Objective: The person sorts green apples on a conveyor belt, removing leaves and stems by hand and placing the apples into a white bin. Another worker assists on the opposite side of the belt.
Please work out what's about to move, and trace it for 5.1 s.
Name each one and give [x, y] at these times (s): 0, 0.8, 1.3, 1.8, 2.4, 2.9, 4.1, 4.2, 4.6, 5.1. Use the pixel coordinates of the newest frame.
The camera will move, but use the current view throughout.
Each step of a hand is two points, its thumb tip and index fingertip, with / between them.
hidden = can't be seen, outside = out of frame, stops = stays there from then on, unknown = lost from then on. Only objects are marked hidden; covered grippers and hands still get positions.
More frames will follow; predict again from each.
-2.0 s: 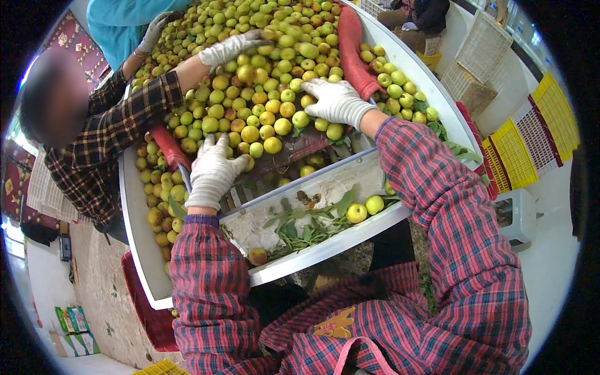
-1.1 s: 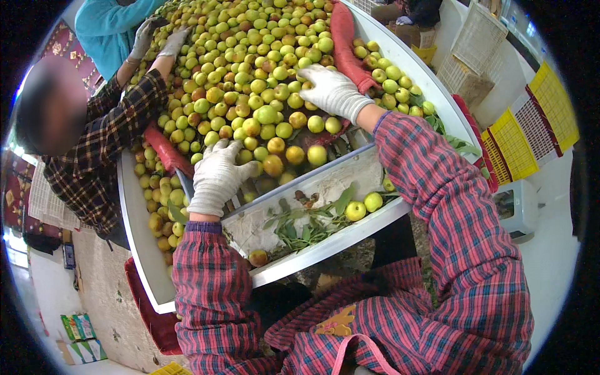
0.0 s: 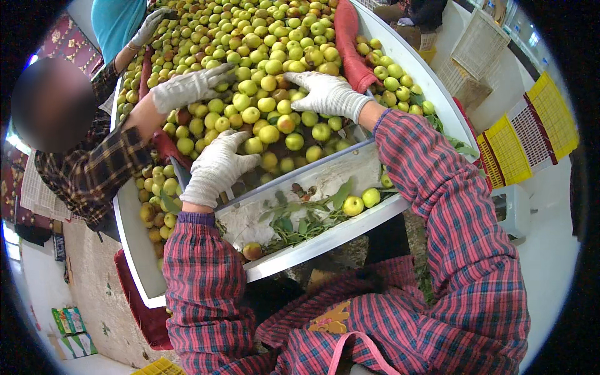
pile of green apples: [255, 89] [253, 84] [253, 77] [246, 82] [238, 74] [237, 78] [250, 71] [248, 65] [262, 63] [262, 63]
thin twig: hidden hidden hidden hidden hidden hidden [296, 44] [365, 34] [547, 184] hidden
left hand: [253, 156]/[241, 133] [260, 160]/[251, 134] [226, 133]/[207, 112] [271, 162]/[267, 140] [229, 148]/[210, 120] [247, 137]/[241, 125] [247, 156]/[226, 122] [245, 155]/[225, 123] [242, 153]/[226, 123] [227, 147]/[217, 121]
right hand: [292, 105]/[286, 75] [299, 92]/[300, 71] [276, 138]/[261, 108] [296, 101]/[293, 76] [289, 89]/[285, 75] [290, 128]/[273, 97] [297, 39]/[298, 37] [365, 28]/[363, 27] [550, 177]/[547, 177] [516, 288]/[517, 282]

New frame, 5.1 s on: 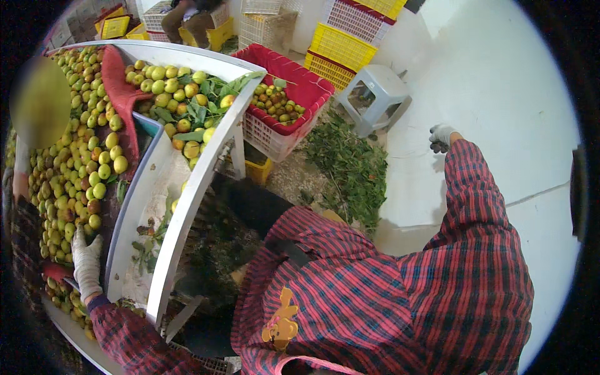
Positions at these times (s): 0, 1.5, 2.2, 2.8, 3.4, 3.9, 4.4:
pile of green apples: [73, 155] [61, 177] [50, 170] [74, 183] [90, 210] [78, 215] [73, 219]
left hand: [96, 239]/[79, 224] [92, 241]/[69, 239] [98, 240]/[69, 238] [97, 246]/[68, 245] [93, 234]/[67, 227] [93, 236]/[67, 227] [93, 234]/[75, 221]
right hand: [433, 138]/[430, 133] [97, 172]/[91, 149] [83, 129]/[88, 106] [87, 190]/[75, 177] [86, 169]/[81, 145] [91, 193]/[87, 180] [101, 191]/[94, 179]

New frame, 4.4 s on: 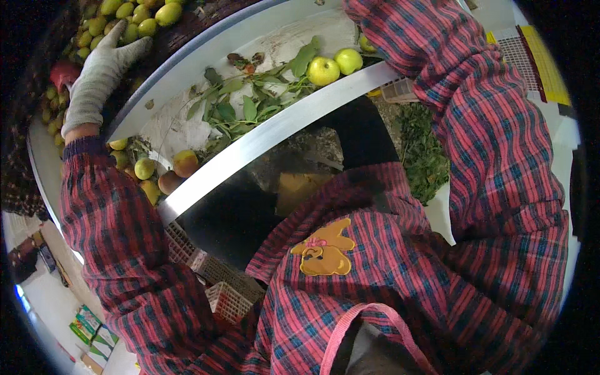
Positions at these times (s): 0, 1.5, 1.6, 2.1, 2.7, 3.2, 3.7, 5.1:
pile of green apples: [127, 17] [140, 7] [130, 6] outside outside hidden hidden hidden
left hand: [144, 42]/[128, 23] [131, 35]/[118, 17] [138, 36]/[118, 25] [137, 13]/[123, 5] [150, 14]/[132, 12] [182, 21]/[172, 13] [180, 29]/[149, 16] [164, 1]/outside
right hand: outside outside outside [187, 5]/outside outside outside [207, 3]/outside outside

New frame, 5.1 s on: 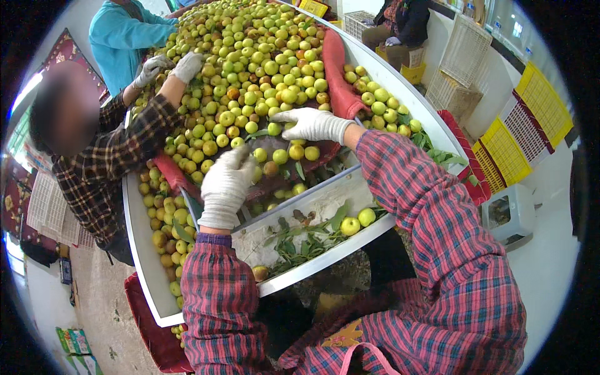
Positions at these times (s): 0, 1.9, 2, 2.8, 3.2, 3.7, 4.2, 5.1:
pile of green apples: [248, 89] [220, 99] [223, 100] [240, 102] [253, 116] [257, 116] [259, 120] [252, 112]
left hand: [256, 160]/[247, 149] [267, 173]/[237, 139] [274, 171]/[243, 135] [173, 341]/[176, 340] [98, 285]/[90, 273] [207, 137]/[195, 135] [246, 182]/[233, 163] [248, 186]/[227, 162]
right hand: [284, 133]/[275, 114] [260, 156]/[256, 136] [256, 155]/[253, 137] [302, 116]/[297, 102] [296, 150]/[292, 128] [297, 129]/[303, 107] [299, 140]/[293, 112] [289, 146]/[284, 126]

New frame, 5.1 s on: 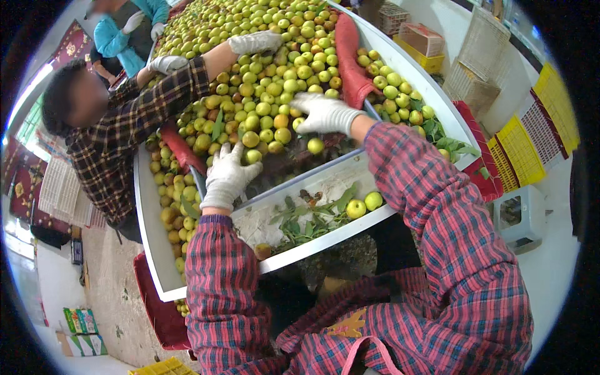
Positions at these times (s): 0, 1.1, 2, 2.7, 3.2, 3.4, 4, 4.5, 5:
pile of green apples: [262, 94] [246, 68] [251, 74] [252, 76] [250, 77] [246, 84] [253, 75] [259, 98] [267, 99]
left hand: [257, 166]/[237, 143] [244, 149]/[228, 134] [252, 162]/[229, 140] [265, 163]/[253, 141] [243, 148]/[223, 132] [255, 156]/[234, 138] [228, 136]/[203, 127] [248, 146]/[230, 137] [240, 145]/[219, 134]
right hand: [298, 128]/[294, 108] [284, 120]/[282, 114] [301, 108]/[308, 85] [307, 103]/[311, 83] [282, 157]/[262, 136] [284, 104]/[281, 93] [232, 148]/[225, 133] [299, 77]/[309, 60] [251, 103]/[251, 96]

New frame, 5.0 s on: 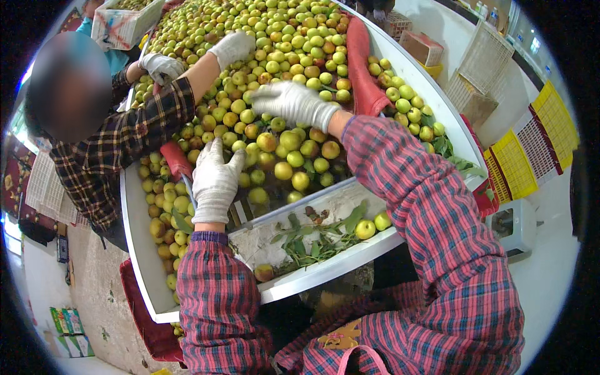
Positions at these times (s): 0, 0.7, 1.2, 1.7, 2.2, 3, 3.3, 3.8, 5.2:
pile of green apples: [272, 103] [267, 95] [278, 108] [272, 80] [256, 64] [249, 60] [250, 55] [254, 66] [266, 66]
left hand: [240, 152]/[216, 139] [248, 157]/[217, 137] [250, 161]/[225, 143] [253, 166]/[223, 144] [266, 170]/[250, 152] [255, 161]/[234, 138] [259, 177]/[241, 154] [244, 156]/[221, 134] [301, 99]/[281, 93]
right hand: [255, 107]/[254, 99] [257, 156]/[243, 131] [294, 70]/[303, 62] [272, 152]/[269, 132] [296, 131]/[298, 109] [291, 154]/[280, 126] [282, 130]/[276, 123] [292, 156]/[276, 128] [318, 79]/[317, 72]

